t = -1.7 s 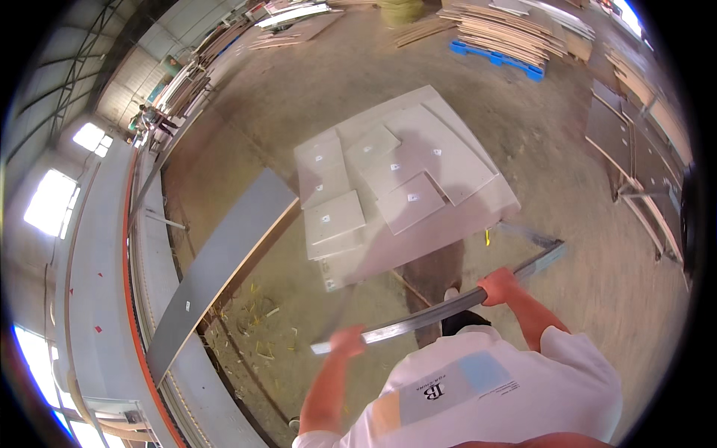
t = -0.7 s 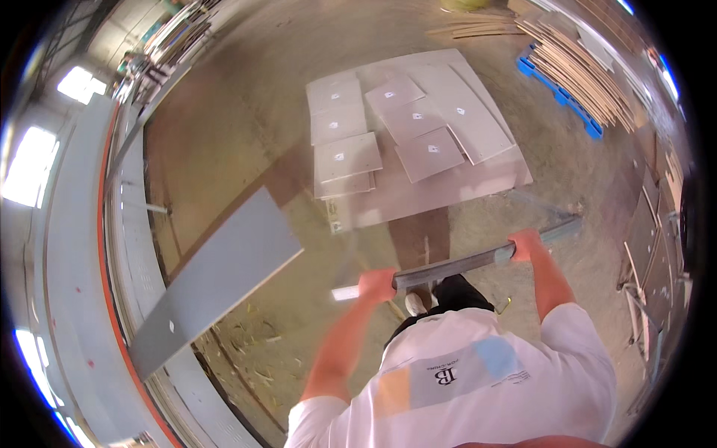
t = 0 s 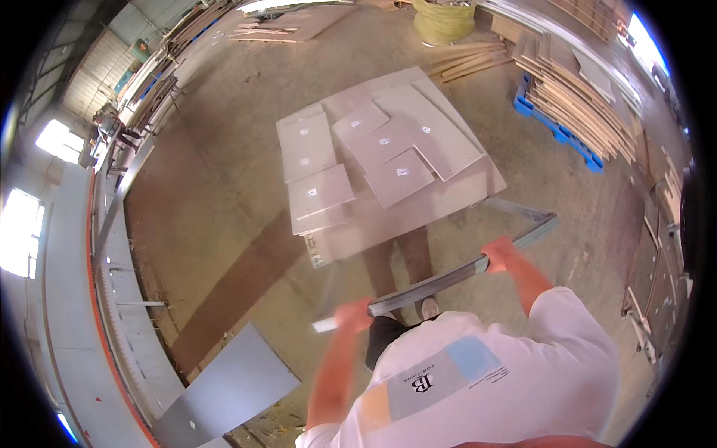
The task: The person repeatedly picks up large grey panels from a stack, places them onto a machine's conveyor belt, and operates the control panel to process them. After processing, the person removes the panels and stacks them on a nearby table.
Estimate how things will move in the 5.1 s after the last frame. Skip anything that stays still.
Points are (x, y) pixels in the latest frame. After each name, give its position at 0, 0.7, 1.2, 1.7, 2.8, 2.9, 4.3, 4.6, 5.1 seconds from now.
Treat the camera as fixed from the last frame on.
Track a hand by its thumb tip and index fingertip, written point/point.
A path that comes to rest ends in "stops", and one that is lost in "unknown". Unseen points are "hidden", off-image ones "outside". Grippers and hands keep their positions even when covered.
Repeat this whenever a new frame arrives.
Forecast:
metal cart with beige panels: (390, 181) (305, 81) (295, 37) (281, 21) (275, 0) outside hidden hidden (256, 17)
left hand: (370, 317)/(370, 306) (272, 195)/(275, 188) (264, 136)/(258, 124) (267, 157)/(268, 161) (250, 98)/(253, 102) (250, 97)/(253, 101) (246, 73)/(249, 76) (234, 71)/(235, 74) (220, 70)/(221, 73)
right hand: (491, 269)/(488, 258) (376, 174)/(378, 166) (325, 120)/(328, 116) (304, 84)/(310, 80) (287, 36)/(292, 34) (286, 35)/(292, 33) (231, 40)/(231, 42) (222, 48)/(222, 50) (236, 50)/(238, 50)

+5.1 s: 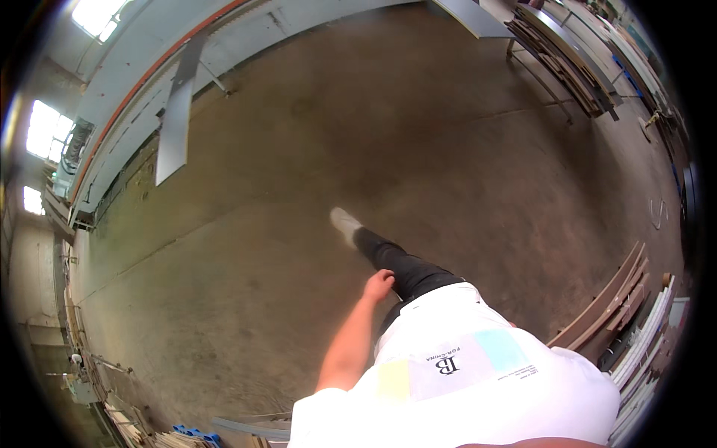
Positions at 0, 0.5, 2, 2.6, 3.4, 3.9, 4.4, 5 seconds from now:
left hand: (393, 281)/(393, 275) (406, 288)/(404, 285) (580, 143)/(577, 143) (599, 155)/(595, 156) unknown
right hand: (494, 324)/(491, 326) (496, 281)/(499, 283) (601, 238)/(598, 240) (641, 216)/(638, 217) (633, 217)/(630, 217) (669, 196)/(668, 197) (665, 158)/(664, 160) (657, 144)/(656, 145)

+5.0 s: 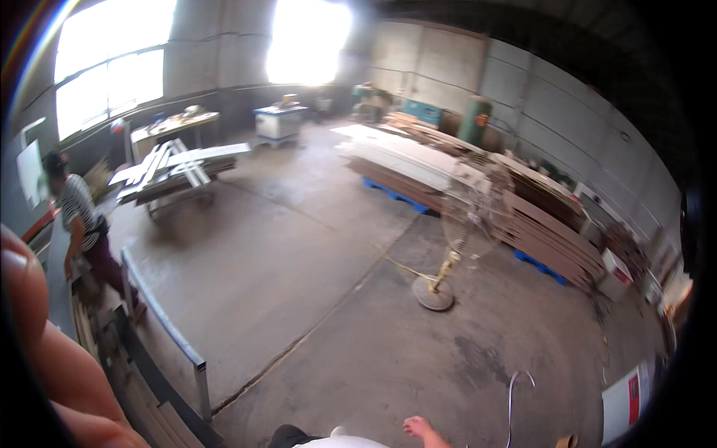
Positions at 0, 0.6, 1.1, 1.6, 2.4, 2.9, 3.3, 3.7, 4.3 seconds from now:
left hand: outside/(173, 382) (145, 203)/(142, 191) (172, 329)/(156, 325) (161, 334)/(170, 346) (167, 348)/(177, 354) (165, 338)/(172, 344) (161, 335)/(167, 341) (165, 341)/(171, 347) (162, 343)/(170, 351)
right hand: (402, 419)/(400, 422) (354, 347)/(356, 353) (292, 292)/(294, 297) (246, 258)/(248, 261) (141, 257)/(144, 259) (124, 280)/(127, 280) stops

